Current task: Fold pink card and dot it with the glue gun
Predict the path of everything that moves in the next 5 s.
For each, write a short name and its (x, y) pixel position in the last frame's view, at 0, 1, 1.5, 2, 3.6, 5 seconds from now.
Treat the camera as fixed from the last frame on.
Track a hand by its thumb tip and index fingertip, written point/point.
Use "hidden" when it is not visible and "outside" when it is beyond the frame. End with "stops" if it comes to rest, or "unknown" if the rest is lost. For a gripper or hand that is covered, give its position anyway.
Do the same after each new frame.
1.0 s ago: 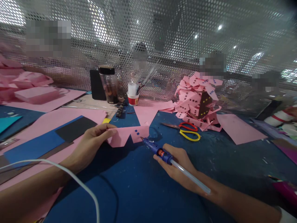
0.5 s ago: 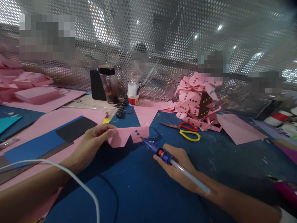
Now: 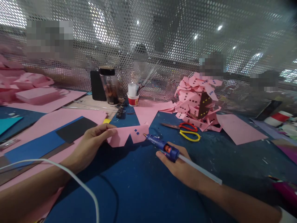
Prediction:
notched pink card strip with blue dots: (128, 133) (122, 126) stops
blue hot glue gun: (165, 147) (168, 139) (169, 123) (162, 137) (156, 140) (162, 139)
left hand: (117, 130)/(116, 135) (112, 125)/(112, 127) (111, 124)/(110, 124) (110, 124)/(109, 127) (111, 124)/(111, 128) (111, 124)/(111, 125)
right hand: (159, 154)/(163, 158) (160, 146)/(165, 156) (161, 131)/(166, 139) (156, 146)/(161, 150) (153, 147)/(155, 143) (155, 146)/(160, 151)

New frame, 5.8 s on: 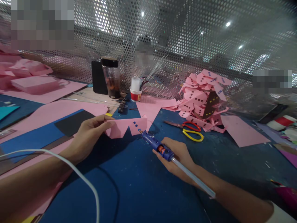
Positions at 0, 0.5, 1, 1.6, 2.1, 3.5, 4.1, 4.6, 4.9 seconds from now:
blue hot glue gun: (159, 147) (156, 152) (156, 153) (155, 152) stops
left hand: (115, 122)/(115, 126) (116, 123)/(115, 127) (116, 123)/(111, 130) (116, 124)/(114, 129) (116, 123)/(115, 127) stops

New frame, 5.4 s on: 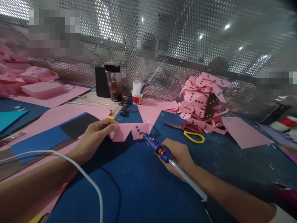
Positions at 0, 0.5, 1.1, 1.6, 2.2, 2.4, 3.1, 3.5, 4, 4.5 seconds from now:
notched pink card strip with blue dots: (130, 129) (130, 128) (130, 128) (133, 127) (133, 125) (134, 126) (139, 130) (138, 130) (139, 131) (140, 133)
blue hot glue gun: (159, 149) (159, 145) (162, 142) (157, 146) (159, 146) (159, 139) (152, 149) (151, 147) stops
left hand: (119, 125)/(119, 128) (119, 124)/(120, 127) (118, 125)/(120, 125) (121, 127)/(124, 125) (122, 128)/(125, 124) (122, 127)/(123, 124) (128, 131)/(125, 131) (126, 130)/(125, 133) (126, 131)/(125, 132) (128, 132)/(127, 134)
right hand: (159, 153)/(161, 152) (160, 151)/(161, 150) (160, 147)/(163, 150) (157, 152)/(159, 151) (157, 152)/(160, 153) (154, 146)/(159, 149) (153, 154)/(151, 151) (152, 153)/(152, 152) stops

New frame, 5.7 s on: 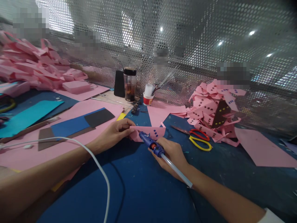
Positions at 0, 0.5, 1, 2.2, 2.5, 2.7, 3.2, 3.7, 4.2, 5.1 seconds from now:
notched pink card strip with blue dots: (148, 131) (147, 131) (148, 131) (147, 131) (147, 129) (146, 128) (139, 118) stops
blue hot glue gun: (153, 144) (153, 145) (153, 145) (153, 145) (156, 142) (158, 141) (165, 136) (163, 138) (162, 140) (164, 137)
left hand: (137, 129)/(136, 131) (137, 129)/(136, 130) (137, 129)/(136, 131) (136, 128)/(135, 130) (136, 127)/(135, 128) (135, 127)/(134, 127) (128, 120)/(127, 118) stops
right hand: (152, 151)/(156, 151) (153, 150)/(158, 152) (154, 150)/(159, 152) (154, 150)/(160, 152) (154, 148)/(161, 151) (155, 145)/(162, 151) (159, 141)/(162, 145) (160, 146)/(160, 145) (161, 149)/(160, 148) (160, 145)/(161, 147)

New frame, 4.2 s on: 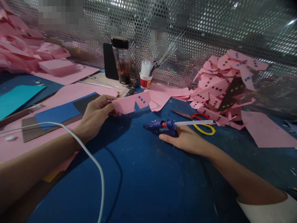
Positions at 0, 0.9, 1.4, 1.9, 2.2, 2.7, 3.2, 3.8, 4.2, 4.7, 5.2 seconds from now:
notched pink card strip with blue dots: (132, 102) (133, 101) (141, 109) (144, 114) (145, 115) (145, 117) (146, 117) (146, 117) (144, 114) stops
blue hot glue gun: (162, 126) (164, 123) (164, 124) (156, 134) (155, 134) stops
left hand: (120, 104)/(120, 102) (120, 103)/(120, 101) (128, 110)/(129, 110) (131, 114)/(131, 113) (132, 114)/(132, 114) (132, 115)/(132, 116) (132, 115)/(133, 117) (132, 115)/(133, 116) stops
right hand: (161, 135)/(159, 134) (160, 132)/(160, 133) (157, 131)/(165, 138) (156, 139)/(159, 140) (155, 139)/(158, 138) (155, 139)/(157, 137) (155, 139)/(157, 136) (155, 139)/(157, 137) (155, 140)/(158, 139) stops

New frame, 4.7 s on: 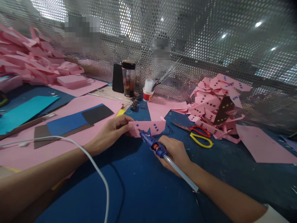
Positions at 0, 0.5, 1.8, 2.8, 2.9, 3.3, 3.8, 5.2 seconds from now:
notched pink card strip with blue dots: (147, 126) (147, 126) (147, 127) (147, 127) (147, 127) (147, 127) (143, 122) (135, 114)
blue hot glue gun: (155, 145) (154, 145) (154, 145) (154, 145) (154, 145) (155, 145) (169, 132) (175, 139)
left hand: (135, 124)/(136, 125) (136, 125)/(136, 125) (135, 125)/(136, 125) (135, 125)/(135, 125) (136, 124)/(136, 125) (135, 124)/(136, 125) (132, 120)/(133, 120) (125, 118)/(126, 115)
right hand: (155, 150)/(158, 150) (155, 150)/(159, 150) (158, 150)/(160, 151) (157, 150)/(160, 151) (157, 150)/(160, 151) (157, 150)/(161, 151) (161, 138)/(167, 147) (168, 145)/(169, 147)

